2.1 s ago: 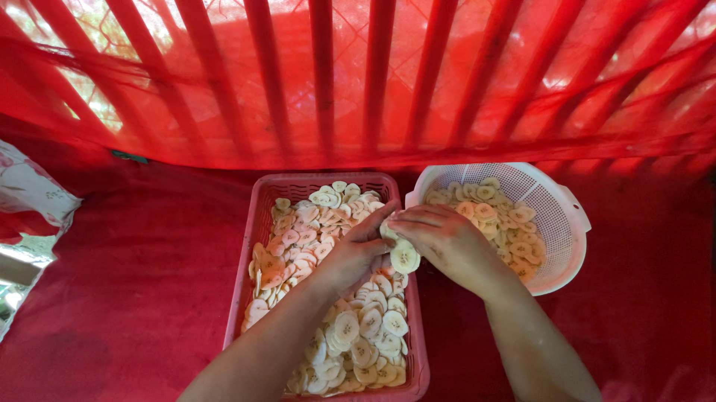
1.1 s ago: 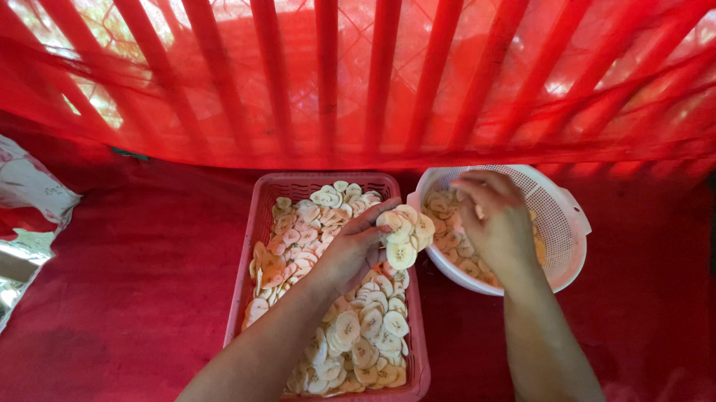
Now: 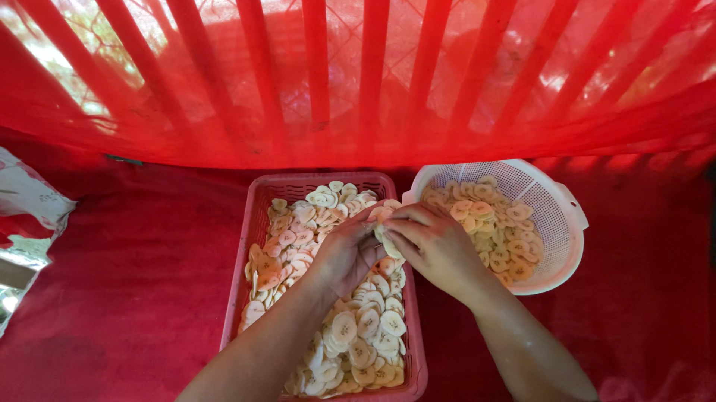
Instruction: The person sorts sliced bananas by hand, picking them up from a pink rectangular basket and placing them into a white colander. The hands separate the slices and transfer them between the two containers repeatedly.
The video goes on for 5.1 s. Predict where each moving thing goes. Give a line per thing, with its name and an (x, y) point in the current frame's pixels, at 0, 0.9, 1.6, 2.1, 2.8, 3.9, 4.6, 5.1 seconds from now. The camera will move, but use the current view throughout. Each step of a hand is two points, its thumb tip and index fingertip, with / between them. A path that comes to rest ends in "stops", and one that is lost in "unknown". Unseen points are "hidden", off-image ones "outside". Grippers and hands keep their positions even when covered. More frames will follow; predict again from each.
bunch of banana slices: (387, 229) (394, 227) (387, 231) (392, 227) (396, 226) (379, 213) (382, 214) (388, 214)
left hand: (372, 216)/(394, 205) (379, 228)/(391, 201) (383, 229)/(394, 203) (375, 228)/(391, 200) (372, 217)/(392, 204) (380, 220)/(381, 202) (378, 219)/(382, 199) (373, 215)/(380, 200)
right hand: (388, 238)/(387, 222) (474, 185)/(471, 172) (400, 235)/(388, 209) (408, 237)/(408, 217) (455, 189)/(454, 177) (390, 232)/(391, 209) (397, 223)/(396, 210) (459, 182)/(455, 168)

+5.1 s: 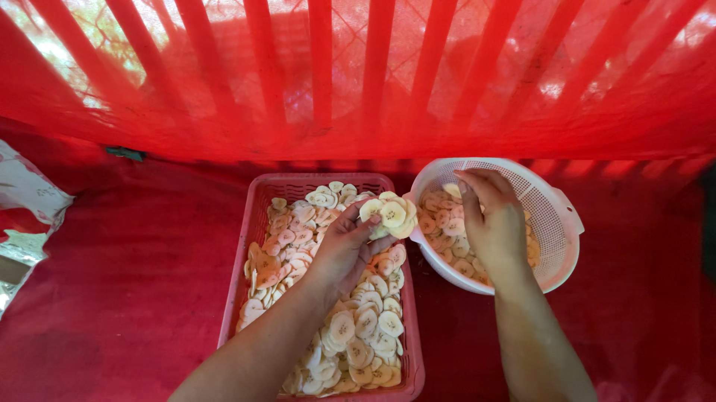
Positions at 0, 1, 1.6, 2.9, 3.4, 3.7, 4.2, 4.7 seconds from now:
bunch of banana slices: (389, 216) (392, 220) (387, 219) (393, 229) (397, 231) (397, 230) (387, 232) (397, 237)
banana slice: hidden hidden hidden hidden (405, 215) (425, 203) hidden hidden
left hand: (375, 216)/(382, 201) (379, 220)/(388, 207) (382, 224)/(386, 209) (377, 221)/(390, 215) (381, 220)/(394, 214) (378, 218)/(390, 215) (371, 215)/(395, 217) (392, 232)/(404, 221)
right hand: (461, 185)/(457, 171) (457, 186)/(454, 177) (403, 225)/(397, 211) (411, 223)/(403, 211) (410, 224)/(408, 212) (434, 200)/(426, 191) (388, 237)/(387, 215) (399, 220)/(399, 210)

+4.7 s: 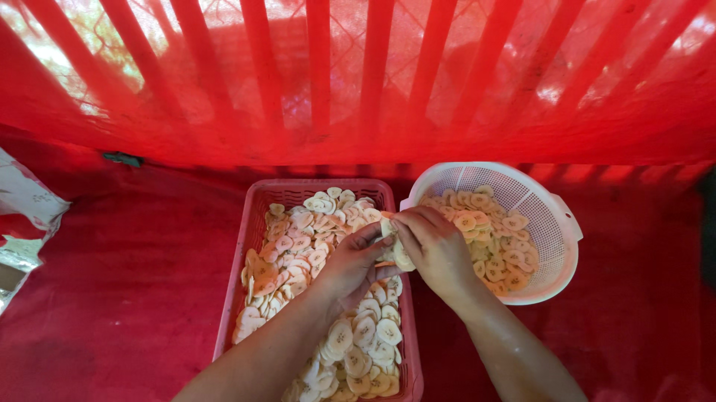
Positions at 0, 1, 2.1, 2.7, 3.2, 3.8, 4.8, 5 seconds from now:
bunch of banana slices: (395, 243) (404, 250) (381, 236) (384, 233) (385, 233) (382, 230) (383, 233) (365, 230)
banana slice: hidden hidden hidden hidden hidden hidden (396, 233) (434, 216)
left hand: (390, 238)/(402, 227) (397, 243)/(400, 216) (387, 238)/(385, 206) (384, 231)/(382, 203) (385, 232)/(383, 203) (379, 229)/(380, 217) (384, 234)/(387, 227) (375, 224)/(383, 218)
right hand: (397, 227)/(397, 217) (396, 233)/(392, 212) (399, 241)/(394, 217) (413, 226)/(403, 213) (413, 225)/(405, 215) (428, 220)/(422, 209) (405, 234)/(400, 218) (439, 209)/(432, 198)

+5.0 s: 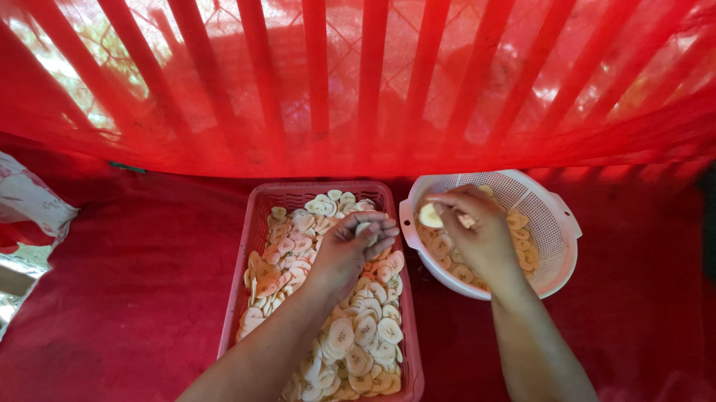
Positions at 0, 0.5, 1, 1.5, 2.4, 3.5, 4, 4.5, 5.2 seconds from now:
bunch of banana slices: (365, 230) (375, 231) (380, 232) (381, 227) hidden hidden hidden hidden hidden
bunch of banana slices: hidden hidden hidden hidden hidden hidden hidden (341, 223) (369, 231)
left hand: (374, 224)/(382, 218) (361, 219)/(376, 203) (367, 225)/(381, 199) (377, 225)/(375, 206) (349, 299)/(352, 260) (339, 280)/(347, 248) (330, 259)/(342, 236) (326, 203)/(344, 194) (371, 231)/(377, 207)
right hand: (436, 208)/(429, 198) (385, 252)/(380, 228) (393, 238)/(385, 225) (471, 198)/(465, 177) (456, 201)/(452, 188) (464, 198)/(461, 185) (461, 200)/(459, 187) (432, 212)/(429, 199) (413, 224)/(406, 209)

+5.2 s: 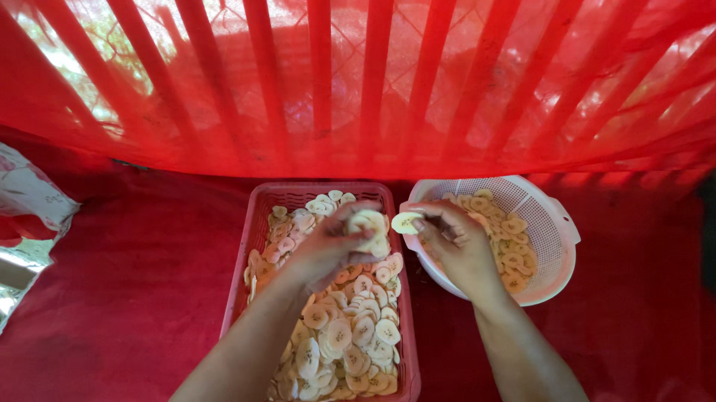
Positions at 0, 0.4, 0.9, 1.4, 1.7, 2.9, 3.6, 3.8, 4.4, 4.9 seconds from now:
bunch of banana slices: (370, 233) (380, 245) (375, 243) (374, 238) (375, 236) (378, 236) (374, 231) (374, 227) (372, 223) (379, 230)
banana slice: hidden hidden (389, 231) (451, 203) hidden hidden hidden hidden hidden hidden
left hand: (373, 233)/(378, 210) (381, 236)/(386, 230) (376, 230)/(380, 229) (368, 234)/(379, 216) (371, 239)/(380, 208) (375, 236)/(383, 207) (360, 218)/(377, 201) (355, 217)/(369, 197) (359, 223)/(368, 194) (366, 226)/(377, 199)
right hand: (414, 227)/(408, 212) (406, 227)/(406, 219) (453, 197)/(451, 186) (456, 200)/(452, 186) (399, 245)/(396, 227) (391, 245)/(385, 228) (382, 247)/(386, 226) (390, 243)/(391, 229) (380, 252)/(381, 233) (397, 228)/(394, 220)

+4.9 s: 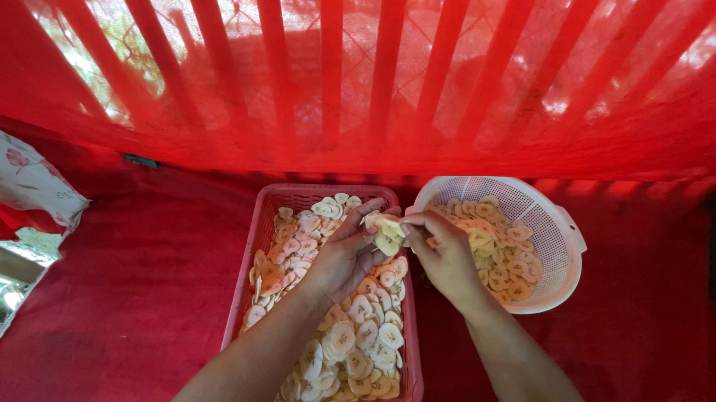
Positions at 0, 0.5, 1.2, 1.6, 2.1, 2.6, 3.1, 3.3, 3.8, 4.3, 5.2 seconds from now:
banana slice: hidden hidden hidden hidden hidden hidden (390, 234) (411, 225) hidden hidden hidden
left hand: (372, 227)/(384, 201) (377, 237)/(382, 204) (390, 243)/(387, 209) (386, 242)/(384, 206) (369, 225)/(380, 207) (373, 240)/(382, 203) (384, 243)/(384, 205) (382, 241)/(383, 207) (377, 233)/(378, 201) stops
right hand: (403, 230)/(400, 223) (424, 227)/(428, 211) (410, 231)/(405, 220) (414, 242)/(411, 222) (460, 210)/(461, 199) (391, 245)/(391, 225) (403, 239)/(398, 226) (423, 225)/(416, 210) (395, 256)/(388, 237) (463, 202)/(458, 188) (426, 218)/(422, 206)

